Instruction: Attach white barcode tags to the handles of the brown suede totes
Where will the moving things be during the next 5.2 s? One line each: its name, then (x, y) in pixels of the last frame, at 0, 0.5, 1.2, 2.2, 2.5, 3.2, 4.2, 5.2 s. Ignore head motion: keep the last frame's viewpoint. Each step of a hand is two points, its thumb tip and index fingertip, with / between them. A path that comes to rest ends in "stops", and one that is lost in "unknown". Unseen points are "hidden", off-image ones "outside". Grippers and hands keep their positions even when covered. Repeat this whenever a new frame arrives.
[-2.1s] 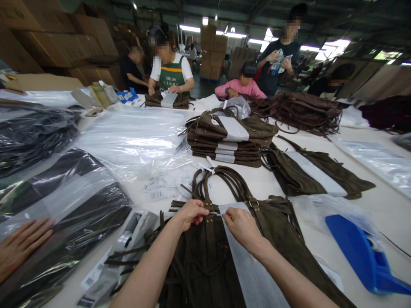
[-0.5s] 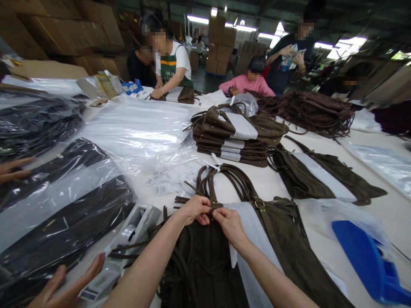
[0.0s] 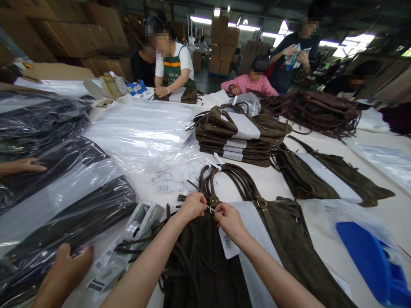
white barcode tag: (228, 243) (228, 243) (228, 241) (224, 231) (219, 224) (213, 228) (208, 223) (198, 205)
left hand: (205, 209)/(208, 206) (207, 209)/(208, 207) (201, 208)/(203, 208) (208, 205)/(206, 205) (207, 201)/(205, 201) (210, 231)/(209, 233) (217, 243)/(212, 229) (194, 209)/(192, 205)
right hand: (217, 214)/(214, 214) (217, 214)/(215, 214) (210, 208)/(206, 205) (215, 207)/(213, 206) (220, 222)/(220, 208) (215, 230)/(216, 227) (214, 220)/(212, 225) (223, 220)/(223, 214)

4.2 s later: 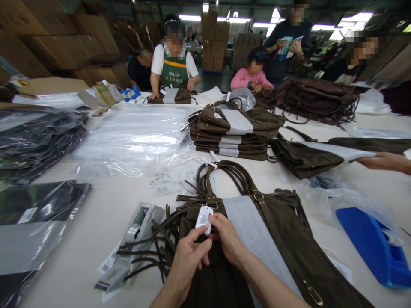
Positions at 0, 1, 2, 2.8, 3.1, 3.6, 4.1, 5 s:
white barcode tag: (204, 220) (193, 204) hidden hidden (153, 190) stops
left hand: (211, 238)/(208, 225) (188, 208)/(187, 204) (160, 177)/(162, 175) (158, 187)/(151, 182) (157, 188)/(153, 179) (156, 176)/(152, 180) (155, 171)/(155, 176) (171, 175)/(167, 178)
right hand: (209, 216)/(207, 221) (217, 216)/(217, 210) (214, 217)/(212, 204) (215, 218)/(212, 203) (216, 218)/(212, 203) (216, 218)/(212, 203) (216, 219)/(212, 204) (171, 186)/(170, 188)

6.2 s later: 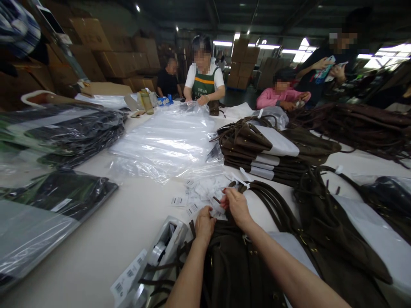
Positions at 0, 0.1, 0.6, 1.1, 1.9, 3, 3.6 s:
white barcode tag: (224, 200) (237, 179) (301, 218) (326, 282) hidden hidden (287, 278)
left hand: (213, 220)/(212, 210) (213, 220)/(211, 210) (227, 230)/(226, 206) (269, 278)/(270, 292) (244, 236)/(242, 240) (238, 244)/(243, 245) (246, 254)/(246, 261)
right hand: (225, 188)/(222, 192) (238, 178)/(232, 181) (298, 221)/(285, 220) (321, 293)/outside (283, 260)/(278, 270) (282, 291)/(270, 259) (292, 285)/(286, 265)

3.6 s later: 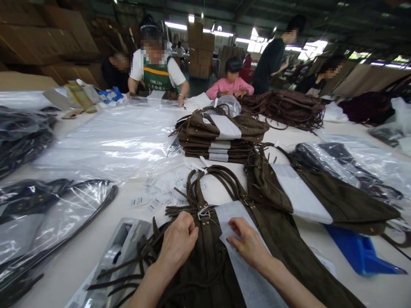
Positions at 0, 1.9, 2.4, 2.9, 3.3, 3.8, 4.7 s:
white barcode tag: (229, 234) (221, 241) (213, 228) stops
left hand: (193, 228)/(192, 234) (213, 224)/(212, 224) unknown
right hand: (231, 238)/(228, 226) (226, 219)/(222, 225) (219, 219)/(216, 224) (220, 218)/(217, 223) (215, 220)/(215, 225) (214, 222)/(214, 227) (211, 224)/(212, 229)

